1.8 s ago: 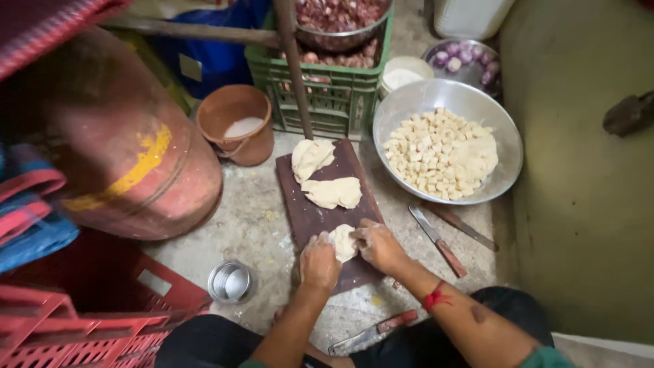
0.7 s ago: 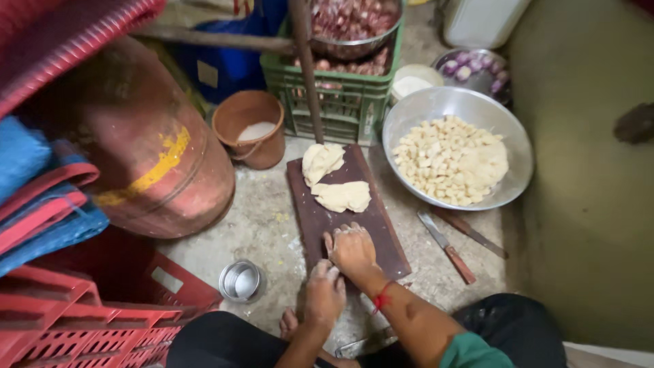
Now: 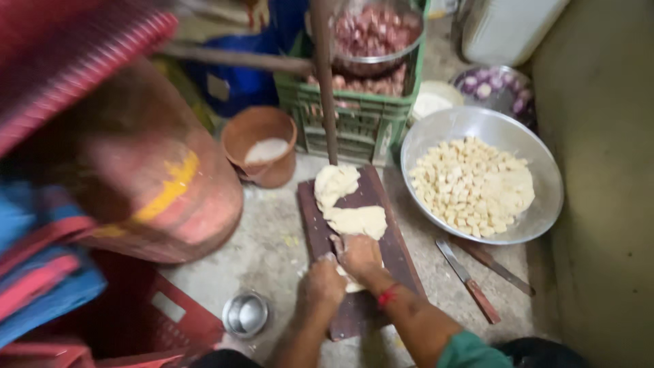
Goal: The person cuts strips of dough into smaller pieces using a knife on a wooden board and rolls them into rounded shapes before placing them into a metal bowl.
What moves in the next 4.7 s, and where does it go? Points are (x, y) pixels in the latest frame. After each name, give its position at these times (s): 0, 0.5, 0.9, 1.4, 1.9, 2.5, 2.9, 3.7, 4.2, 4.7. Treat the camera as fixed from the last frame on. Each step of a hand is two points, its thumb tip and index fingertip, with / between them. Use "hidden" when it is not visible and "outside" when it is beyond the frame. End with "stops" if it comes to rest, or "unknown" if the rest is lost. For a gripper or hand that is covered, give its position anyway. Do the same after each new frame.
dough portion shaped as a strip: (349, 280) (360, 273) (362, 263) (374, 288) (370, 261) (373, 306) (369, 268) (373, 292) (367, 254) (369, 263)
left hand: (343, 273)/(335, 265) (322, 287)/(324, 276) (337, 273)/(333, 259) (344, 280)/(341, 276) (360, 223)/(353, 217) (402, 322)/(388, 287) (390, 242)/(373, 223) (373, 302)/(369, 273) (359, 224)/(333, 201) (362, 259)/(355, 233)
right hand: (333, 234)/(344, 242) (328, 261)/(338, 261) (333, 238)/(342, 238) (346, 274)/(353, 272) (340, 240)/(341, 235) (362, 320)/(365, 287) (364, 250)/(374, 222) (376, 298)/(382, 270) (369, 219)/(398, 202) (370, 234)/(375, 231)

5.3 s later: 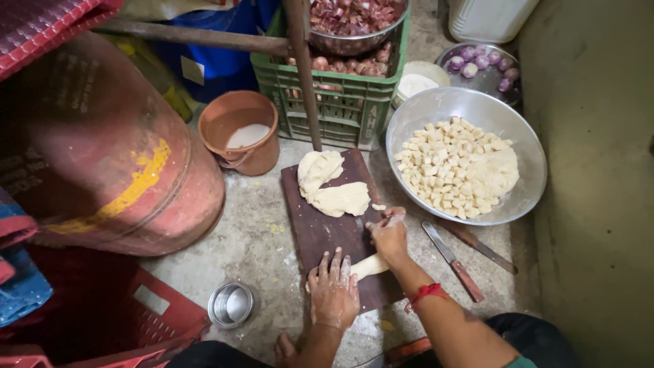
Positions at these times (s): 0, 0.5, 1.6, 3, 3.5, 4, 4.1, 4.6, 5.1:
dough portion shaped as a strip: (359, 270) (361, 270) (362, 268) (358, 264) (357, 281) (361, 264) (363, 256) (362, 273) (359, 277)
tiny dough scrap: (379, 208) (384, 210) (365, 199) hidden hidden hidden hidden hidden hidden
left hand: (355, 277)/(346, 256) (356, 278)/(348, 257) (357, 275)/(349, 255) (397, 243)/(391, 217) (389, 286)/(374, 252) (365, 236)/(344, 209) (364, 228)/(337, 202) (361, 270)/(362, 239) (364, 280)/(350, 254)
right hand: (369, 223)/(388, 212) (382, 211)/(387, 215) (366, 200)/(366, 196) (362, 247)/(369, 216) (369, 283)/(377, 251) (372, 232)/(391, 209) (369, 224)/(391, 204) (370, 260)/(371, 232) (370, 270)/(381, 244)

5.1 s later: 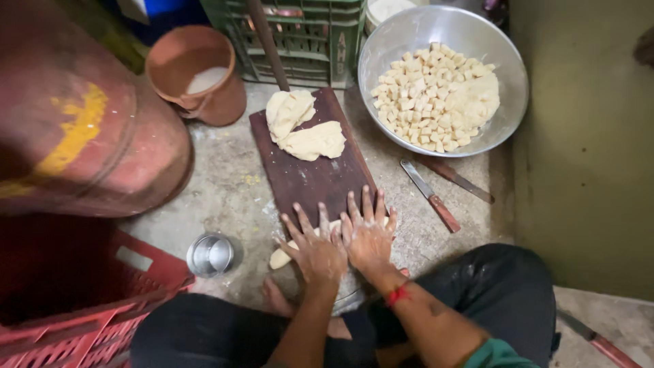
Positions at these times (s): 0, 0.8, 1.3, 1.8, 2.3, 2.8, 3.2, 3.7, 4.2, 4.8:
dough portion shaped as a strip: (332, 230) (331, 233) (337, 220) (327, 205) (331, 244) (320, 193) (322, 221) (333, 205) (320, 185) (319, 229)
left hand: (337, 232)/(321, 207) (329, 238)/(331, 208) (337, 207)/(305, 186) (327, 186)/(311, 155) (346, 259)/(335, 230) (313, 167)/(281, 145) (320, 224)/(320, 193) (332, 201)/(300, 180) (315, 159)/(301, 130) (334, 262)/(332, 226)
right hand: (343, 222)/(353, 195) (340, 223)/(345, 193) (346, 208)/(360, 180) (322, 175)/(326, 143) (345, 255)/(341, 226) (319, 160)/(344, 131) (328, 211)/(340, 178) (345, 194)/(364, 167) (315, 158)/(317, 125) (348, 250)/(337, 225)

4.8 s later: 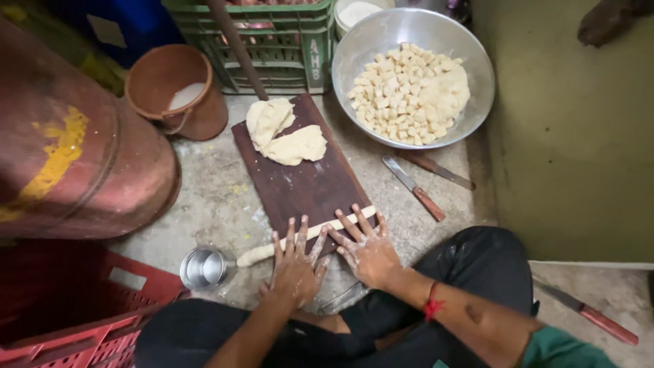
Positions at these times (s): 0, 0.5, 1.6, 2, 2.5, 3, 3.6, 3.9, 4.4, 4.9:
dough portion shaped as a strip: (310, 232) (316, 189) (278, 193) (284, 186) (282, 191) (279, 193) (274, 196) (270, 195) (266, 192) (263, 199)
knife with reddish handle: (353, 292) (353, 292) (371, 265) (356, 187) (352, 191) (350, 198) (348, 199) (342, 200) (335, 193) (331, 193)
left hand: (328, 264)/(323, 228) (312, 173)/(289, 148) (301, 226)/(292, 212) (338, 178)/(334, 168) (339, 173)/(335, 175) (332, 176)/(331, 172) (325, 182)/(323, 174) (325, 180)/(321, 177) (322, 180)/(318, 177) (316, 186)/(313, 181)
right hand: (341, 251)/(327, 227) (319, 171)/(324, 140) (376, 271)/(371, 258) (367, 226)/(359, 178) (361, 214)/(353, 180) (361, 225)/(354, 186) (363, 234)/(353, 189) (354, 237)/(346, 190) (348, 220)/(335, 178) (343, 226)/(331, 185)

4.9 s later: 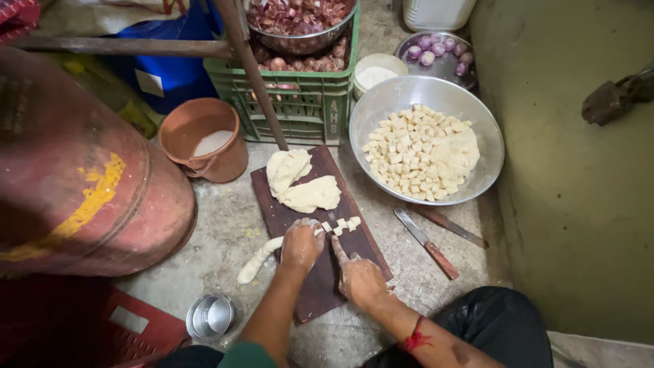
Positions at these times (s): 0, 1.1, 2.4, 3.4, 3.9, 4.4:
dough portion shaped as a strip: (271, 246) (259, 256) (252, 268) (273, 253) (273, 253) (269, 247)
knife with reddish handle: (337, 241) (321, 251) (310, 256) (319, 267) (310, 258) (327, 267)
left hand: (322, 234)/(320, 228) (308, 240)/(304, 235) (294, 248)/(294, 243) (283, 255)/(279, 243) (282, 255)/(279, 244) (277, 252)/(274, 242)
right hand: (348, 276)/(337, 234) (329, 276)/(320, 239) (320, 289)/(310, 245) (336, 304)/(322, 261) (324, 285)/(305, 248) (345, 302)/(326, 262)

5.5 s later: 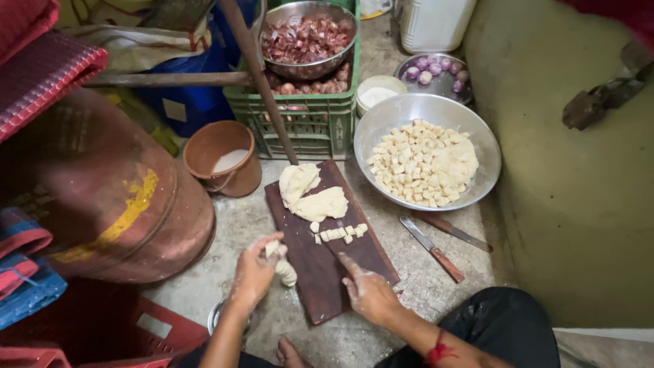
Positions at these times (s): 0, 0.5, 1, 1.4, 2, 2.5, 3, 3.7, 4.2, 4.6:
dough portion shaped as a strip: (282, 264) (345, 265) (339, 270) (332, 264) (332, 264) hidden hidden hidden hidden hidden
knife with reddish handle: (343, 258) (411, 263) (404, 264) stops
bunch of small cut dough pieces: (341, 233) (341, 233) (341, 233) (335, 231) (355, 203) (438, 143) (433, 149) (436, 143) (442, 142) (443, 137)
left hand: (280, 256)/(282, 240) (311, 270)/(310, 260) (324, 286)/(323, 277) (330, 246)/(313, 220) (350, 208)/(351, 205) (425, 139)/(427, 142) (420, 134)/(422, 144) (431, 145)/(423, 136) (438, 149)/(437, 139) (428, 143)/(419, 129)
right hand: (347, 281)/(345, 253) (408, 276)/(416, 260) (358, 264)/(365, 255) (344, 249)/(351, 218) (356, 210)/(354, 200) (440, 148)/(446, 138) (445, 147)/(447, 139) (450, 149)/(448, 140) (449, 142)/(445, 140) (459, 143)/(467, 131)

